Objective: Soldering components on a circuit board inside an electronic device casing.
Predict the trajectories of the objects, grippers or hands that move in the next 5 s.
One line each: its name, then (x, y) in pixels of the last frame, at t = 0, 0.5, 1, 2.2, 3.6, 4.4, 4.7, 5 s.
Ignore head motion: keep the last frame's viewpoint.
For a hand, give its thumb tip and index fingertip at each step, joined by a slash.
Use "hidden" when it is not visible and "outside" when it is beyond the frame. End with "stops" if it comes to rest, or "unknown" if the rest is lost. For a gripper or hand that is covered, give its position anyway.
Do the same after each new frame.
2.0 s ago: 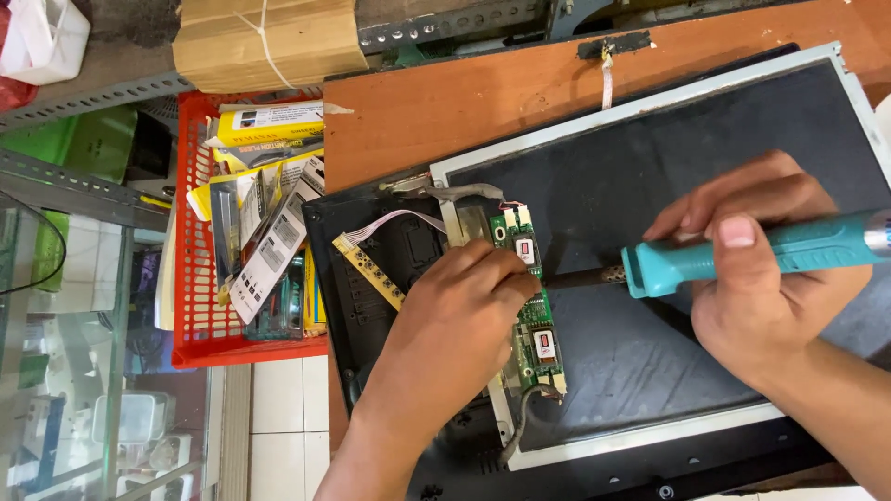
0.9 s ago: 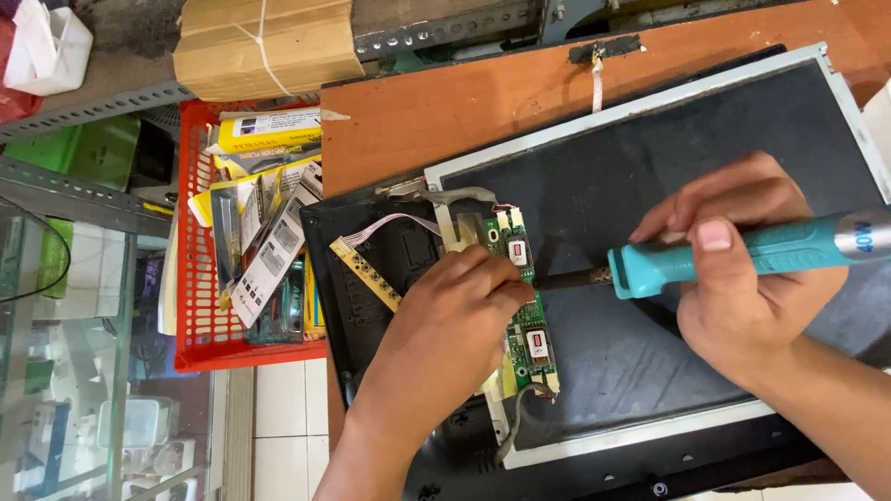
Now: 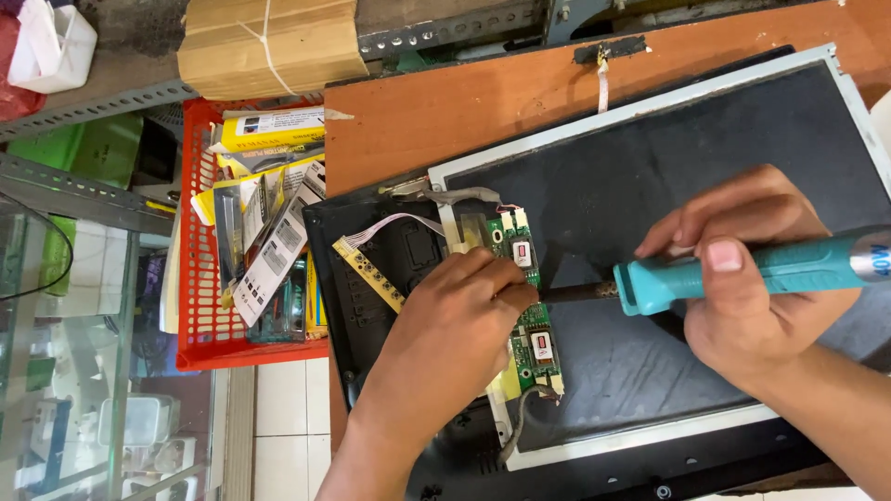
teal soldering iron: (688, 280) (688, 292) (686, 288) (689, 276) (692, 283) (690, 301) (682, 301) (699, 297)
left hand: (477, 310)/(521, 304) (483, 307)/(516, 306) (471, 311)/(514, 306) (477, 306)/(517, 298) (477, 298)/(520, 269) (504, 287)/(509, 288) (502, 288)/(514, 292) (485, 294)/(521, 282)
right hand: (714, 242)/(702, 249) (721, 256)/(703, 264) (715, 251)/(703, 257) (721, 235)/(701, 243) (733, 254)/(707, 259) (730, 286)/(707, 272) (712, 283)/(701, 271) (750, 277)/(722, 269)

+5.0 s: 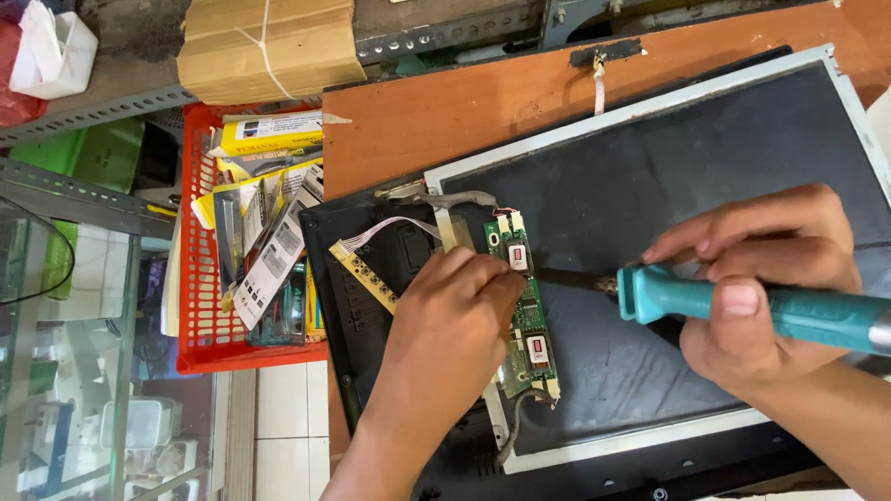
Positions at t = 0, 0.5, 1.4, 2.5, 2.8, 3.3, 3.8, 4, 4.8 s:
teal soldering iron: (693, 299) (681, 303) (680, 306) (676, 329) (676, 329) (671, 332) (673, 343) (672, 344) (669, 330)
left hand: (482, 296)/(517, 284) (474, 307)/(520, 286) (469, 302)/(504, 294) (471, 303)/(508, 286) (490, 294)/(506, 291) (479, 301)/(506, 286) (471, 298)/(501, 277) (492, 285)/(501, 272) (479, 274)/(479, 273)
right hand: (742, 279)/(716, 271) (716, 288)/(697, 271) (700, 288)/(684, 282) (678, 325)/(671, 314) (679, 323)/(672, 317) (666, 327)/(672, 319) (675, 335)/(673, 334) (667, 344)/(663, 326) (687, 329)/(689, 328)

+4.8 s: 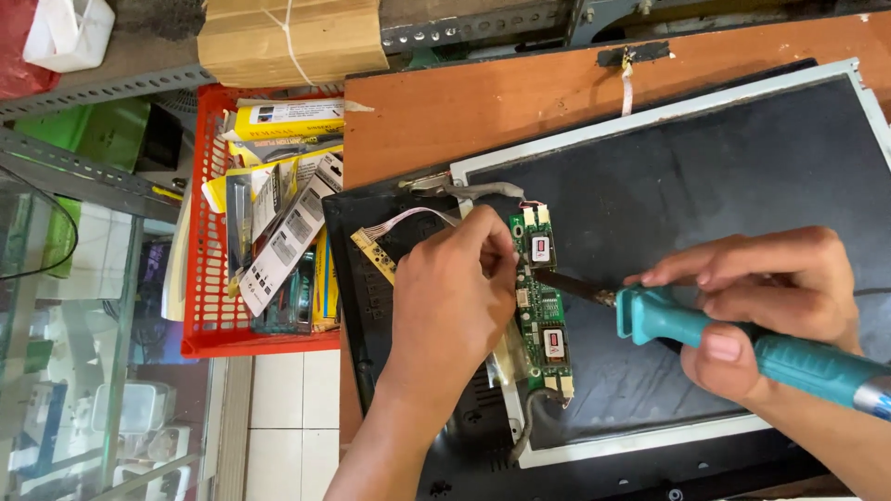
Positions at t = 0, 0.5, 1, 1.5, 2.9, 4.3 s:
teal soldering iron: (696, 330) (697, 305) (699, 282) (717, 235) (703, 198) (704, 196)
left hand: (500, 267)/(501, 266) (501, 243)/(482, 254) (497, 225)/(480, 250) (505, 235)/(491, 246) (507, 247)/(514, 240) (520, 240)/(501, 242)
right hand: (719, 328)/(713, 330) (739, 294)/(718, 285) (746, 256)/(730, 254) (786, 189)/(758, 204) (737, 147)/(727, 169) (743, 140)/(715, 175)

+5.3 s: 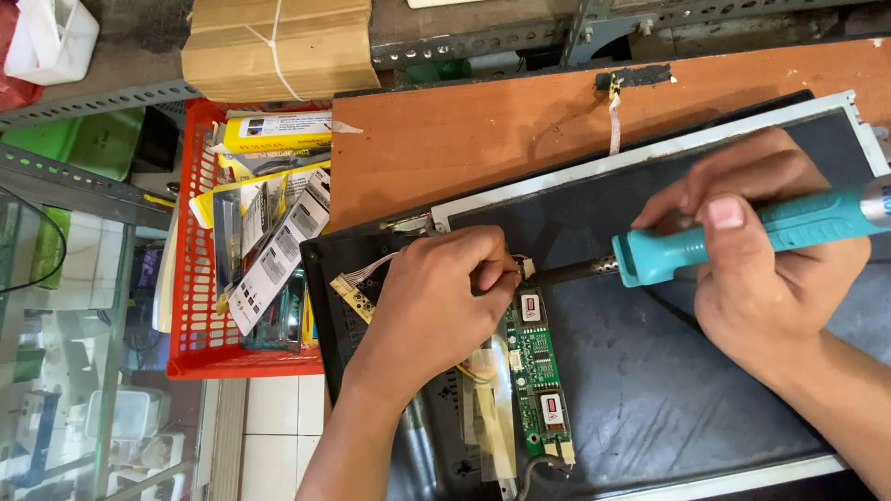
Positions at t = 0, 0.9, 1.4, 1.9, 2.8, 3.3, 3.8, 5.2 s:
teal soldering iron: (693, 248) (701, 245) (687, 241) (684, 212) (677, 205) (667, 270) (667, 296) (673, 379)
left hand: (499, 278)/(475, 285) (496, 277)/(466, 288) (493, 276)/(457, 287) (488, 279)/(453, 288) (481, 287)/(442, 292) (479, 288)/(450, 291) (472, 293)/(450, 301) (477, 316)/(448, 312)
right hand: (720, 195)/(706, 213) (742, 195)/(720, 212) (712, 186)/(690, 211) (692, 152)/(679, 187) (681, 155)/(660, 185) (668, 244)/(654, 239) (678, 278)/(659, 270) (669, 381)/(659, 354)

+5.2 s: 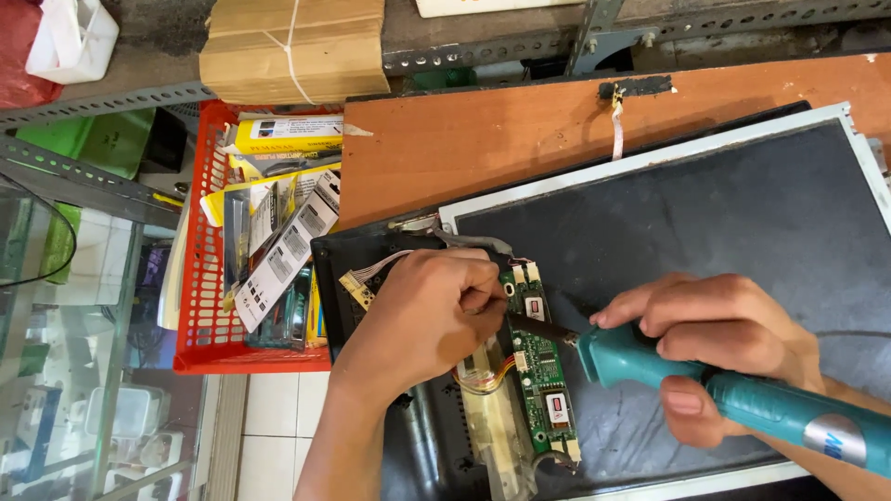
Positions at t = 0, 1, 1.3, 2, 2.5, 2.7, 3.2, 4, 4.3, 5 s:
teal soldering iron: (671, 376) (711, 409) (711, 415) (726, 456) (711, 469) (712, 460) (701, 468) (701, 454) (698, 450) (697, 444)
left hand: (481, 314)/(453, 309) (493, 317)/(462, 314) (523, 309)/(462, 318) (493, 413)/(488, 458) (494, 408)/(496, 449) (498, 407)/(485, 458) (499, 407)/(502, 443) (511, 402)/(482, 466) (510, 404)/(497, 451) (508, 396)/(480, 462)
right hand: (667, 378)/(658, 353) (744, 427)/(723, 382) (747, 416)/(708, 388) (794, 485)/(743, 431) (773, 500)/(722, 444) (742, 497)/(709, 437) outside/(700, 443) (731, 482)/(702, 424) (709, 473)/(690, 420) (684, 463)/(687, 419)

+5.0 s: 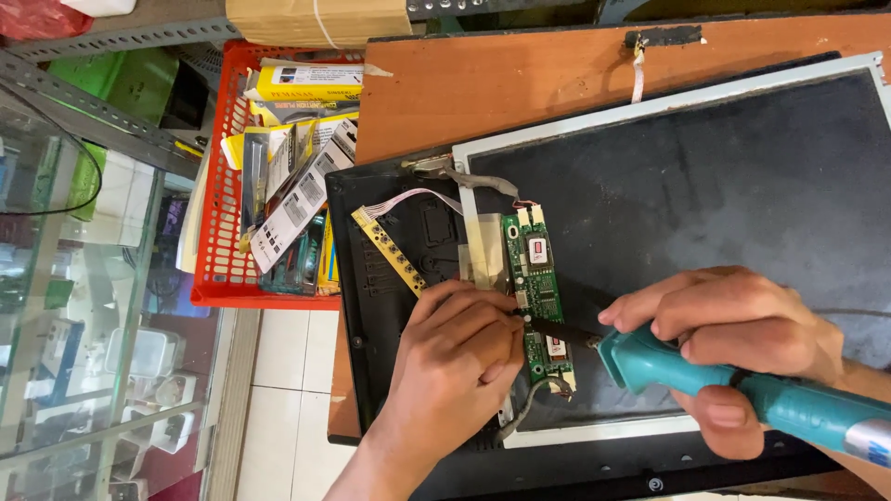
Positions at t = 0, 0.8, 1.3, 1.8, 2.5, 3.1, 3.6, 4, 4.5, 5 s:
teal soldering iron: (693, 374) (688, 379) (695, 372) (702, 341) (698, 317) (722, 299) (785, 166) (790, 121) (731, 182) (713, 188)
left hand: (512, 318)/(481, 372) (514, 325)/(511, 353) (517, 325)/(496, 368) (519, 327)/(495, 373) (523, 329)/(509, 366) (518, 334)/(472, 384) (478, 292)/(484, 282) (351, 271)/(371, 254) (317, 229)/(333, 223) (380, 208)/(362, 203)
right hand: (679, 393)/(686, 351) (680, 401)/(686, 357) (696, 388)/(698, 353) (752, 340)/(708, 319) (736, 297)/(702, 288) (768, 272)/(716, 280) (825, 99)/(784, 139) (840, 27)/(800, 91) (791, 111)/(724, 175) (749, 130)/(692, 179)

